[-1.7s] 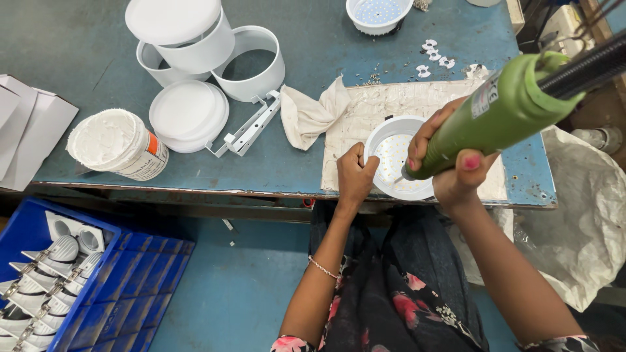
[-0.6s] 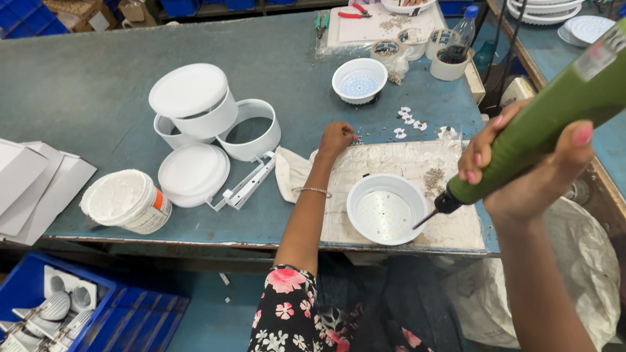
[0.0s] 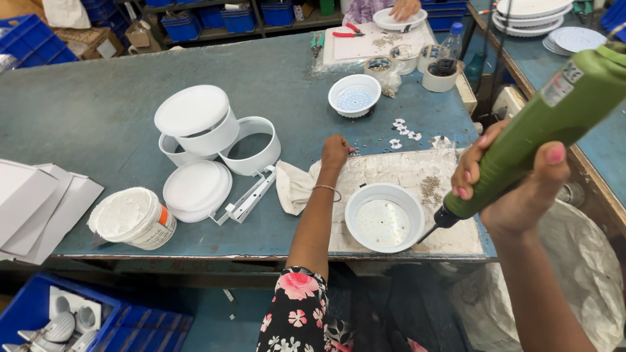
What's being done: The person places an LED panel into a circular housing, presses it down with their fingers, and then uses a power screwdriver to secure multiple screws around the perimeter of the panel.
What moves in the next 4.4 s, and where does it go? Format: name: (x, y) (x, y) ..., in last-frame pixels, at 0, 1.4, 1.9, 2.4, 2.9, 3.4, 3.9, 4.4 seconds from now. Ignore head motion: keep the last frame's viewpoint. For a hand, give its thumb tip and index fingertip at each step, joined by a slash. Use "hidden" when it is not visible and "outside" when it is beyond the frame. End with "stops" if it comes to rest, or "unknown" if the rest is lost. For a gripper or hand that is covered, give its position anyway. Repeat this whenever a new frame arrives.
green power screwdriver: (533, 135) (500, 134) (486, 138) (416, 127) (398, 125) (397, 128) (382, 126) (381, 122)
left hand: (351, 147)/(346, 148) (394, 239)/(382, 225) (389, 237)/(372, 223) (345, 202)/(343, 212) (356, 206)/(348, 224) stops
right hand: (566, 151)/(485, 156) (539, 143)/(463, 144) (540, 143)/(455, 142) (430, 124)/(399, 128) (401, 129)/(384, 131) (400, 132)/(382, 135) (351, 140)/(363, 144) (351, 140)/(362, 147)

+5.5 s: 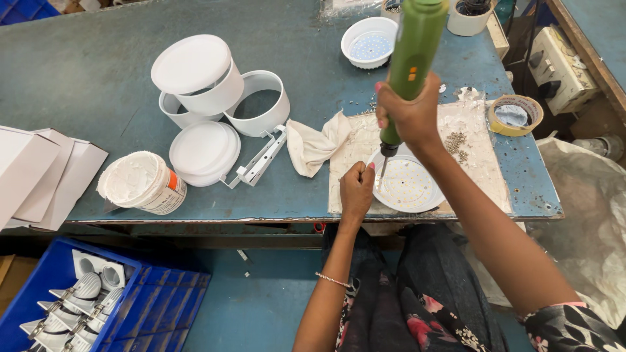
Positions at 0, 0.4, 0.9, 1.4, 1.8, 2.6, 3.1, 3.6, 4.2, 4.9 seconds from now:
green power screwdriver: (412, 64) (489, 63) (502, 90) (500, 90) (537, 68) (601, 55) (614, 60) outside (562, 106) (525, 119)
left hand: (372, 164)/(361, 182) (374, 167)/(362, 184) (376, 171)/(363, 186) (374, 165)/(363, 183) (410, 184)/(398, 161) (371, 125)/(370, 121) (370, 103)/(368, 101) (369, 88)/(366, 93) (376, 183)/(383, 188) (375, 187)/(385, 193)
right hand: (378, 84)/(388, 90) (463, 47)/(473, 50) (489, 75)/(496, 79) (490, 76)/(497, 85) (516, 57)/(525, 57) (552, 60)/(561, 58) (560, 71)/(567, 74) (576, 74)/(585, 63) outside/(545, 106) (621, 145)/(524, 106)

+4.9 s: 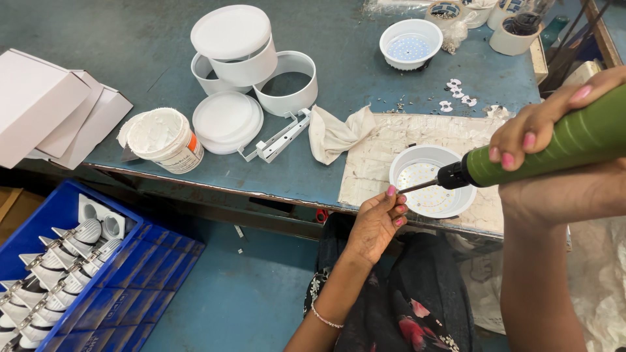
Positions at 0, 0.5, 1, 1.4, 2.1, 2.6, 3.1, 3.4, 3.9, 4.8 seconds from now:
green power screwdriver: (562, 142) (557, 143) (534, 90) (479, 68) (453, 69) (451, 74) (468, 80) (461, 73) (468, 72) (460, 65)
left hand: (391, 188)/(399, 196) (394, 188)/(402, 199) (391, 160)/(384, 176) stops
right hand: outside/(563, 130) outside/(558, 133) (587, 101)/(514, 94) (486, 72)/(453, 82) (452, 77)/(430, 91) (458, 70)/(427, 89) (463, 90)/(444, 93) (465, 76)/(438, 91) (484, 75)/(441, 97) (463, 76)/(430, 90)

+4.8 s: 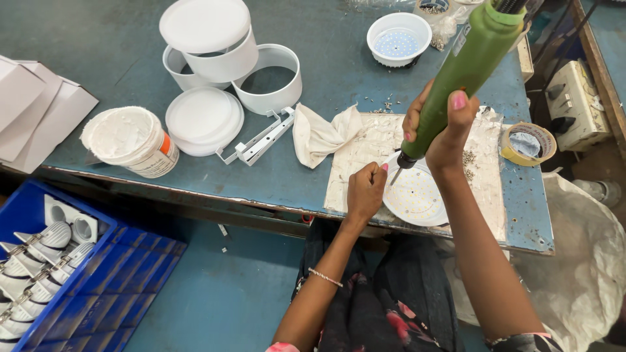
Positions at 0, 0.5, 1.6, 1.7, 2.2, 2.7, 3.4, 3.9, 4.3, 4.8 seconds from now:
green power screwdriver: (458, 78) (462, 90) (459, 79) (462, 80) (495, 71) (546, 94) (606, 131) (598, 119) (610, 122) (586, 113)
white round housing with LED panel: (420, 189) (421, 192) (423, 196) (422, 197) (425, 200) (430, 199) stops
left hand: (385, 166)/(375, 185) (385, 168)/(376, 186) (385, 170)/(373, 188) (385, 170)/(375, 188) (390, 182)/(391, 170) (390, 175)/(389, 175) (372, 112)/(369, 113) (363, 135)/(361, 138) (389, 170)/(389, 162) (409, 201)/(406, 181)
right hand: (462, 93)/(425, 103) (461, 107)/(432, 106) (463, 88)/(435, 100) (467, 84)/(438, 96) (527, 68)/(470, 89) (583, 101)/(504, 105) outside/(542, 142) outside/(541, 138) outside/(555, 132) outside/(533, 121)

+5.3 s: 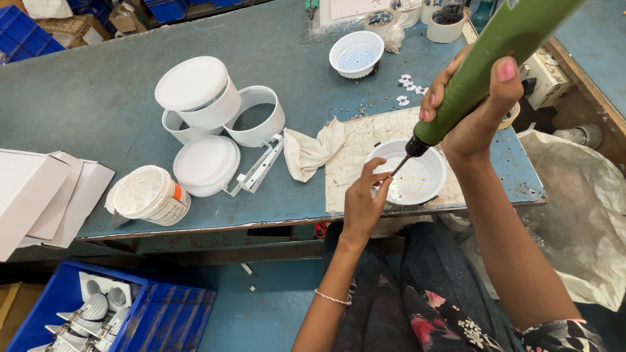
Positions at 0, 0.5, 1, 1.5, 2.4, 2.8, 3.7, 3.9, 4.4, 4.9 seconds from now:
green power screwdriver: (479, 64) (479, 63) (482, 63) (449, 57) (412, 65) (412, 66) (394, 67) (414, 66) (454, 65) (482, 71)
left hand: (391, 180)/(382, 160) (392, 180)/(383, 161) (394, 179)/(383, 163) (367, 166)/(355, 162) (372, 160)/(363, 179) (371, 161)/(363, 178) (370, 162)/(361, 179) (369, 161)/(362, 178) (372, 163)/(364, 179) (374, 164)/(366, 181)
right hand: (510, 71)/(454, 80) (510, 71)/(454, 82) (513, 66)/(457, 82) (465, 56)/(425, 75) (413, 67)/(395, 81) (412, 70)/(393, 82) (389, 77)/(377, 95) (416, 70)/(393, 85) (472, 59)/(435, 83) (517, 69)/(461, 93)

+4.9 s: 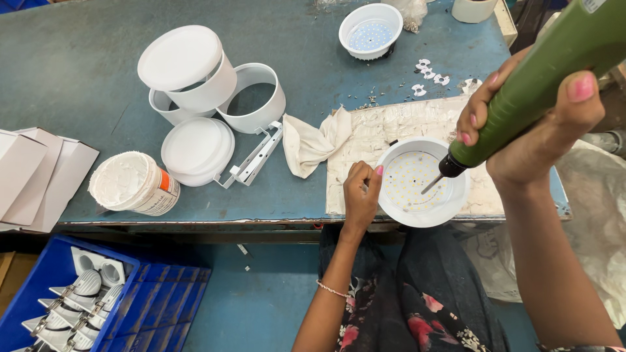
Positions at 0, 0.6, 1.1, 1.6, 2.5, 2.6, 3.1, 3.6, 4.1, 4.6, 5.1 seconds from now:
green power screwdriver: (533, 83) (602, 83) (584, 99) (586, 103) (587, 93) (583, 95) (569, 100) (578, 100) (568, 76) (576, 73) (569, 79)
white round housing with LED panel: (422, 182) (405, 191) (409, 190) (410, 188) (409, 190) (412, 194) stops
left hand: (380, 167)/(370, 185) (400, 159)/(402, 150) (382, 184)/(383, 182) (380, 176)/(379, 178) (374, 181)/(376, 179) (388, 194)/(389, 188) (400, 211)/(403, 207) (415, 189)/(410, 182) (426, 182)/(411, 163) (428, 177)/(406, 160) (431, 179)/(410, 163)
right hand: (591, 91)/(498, 104) outside/(563, 99) outside/(558, 110) outside/(546, 117) outside/(553, 107) outside/(551, 106) outside/(546, 109) outside/(550, 110) outside/(554, 76) outside/(576, 67) outside/(556, 74)

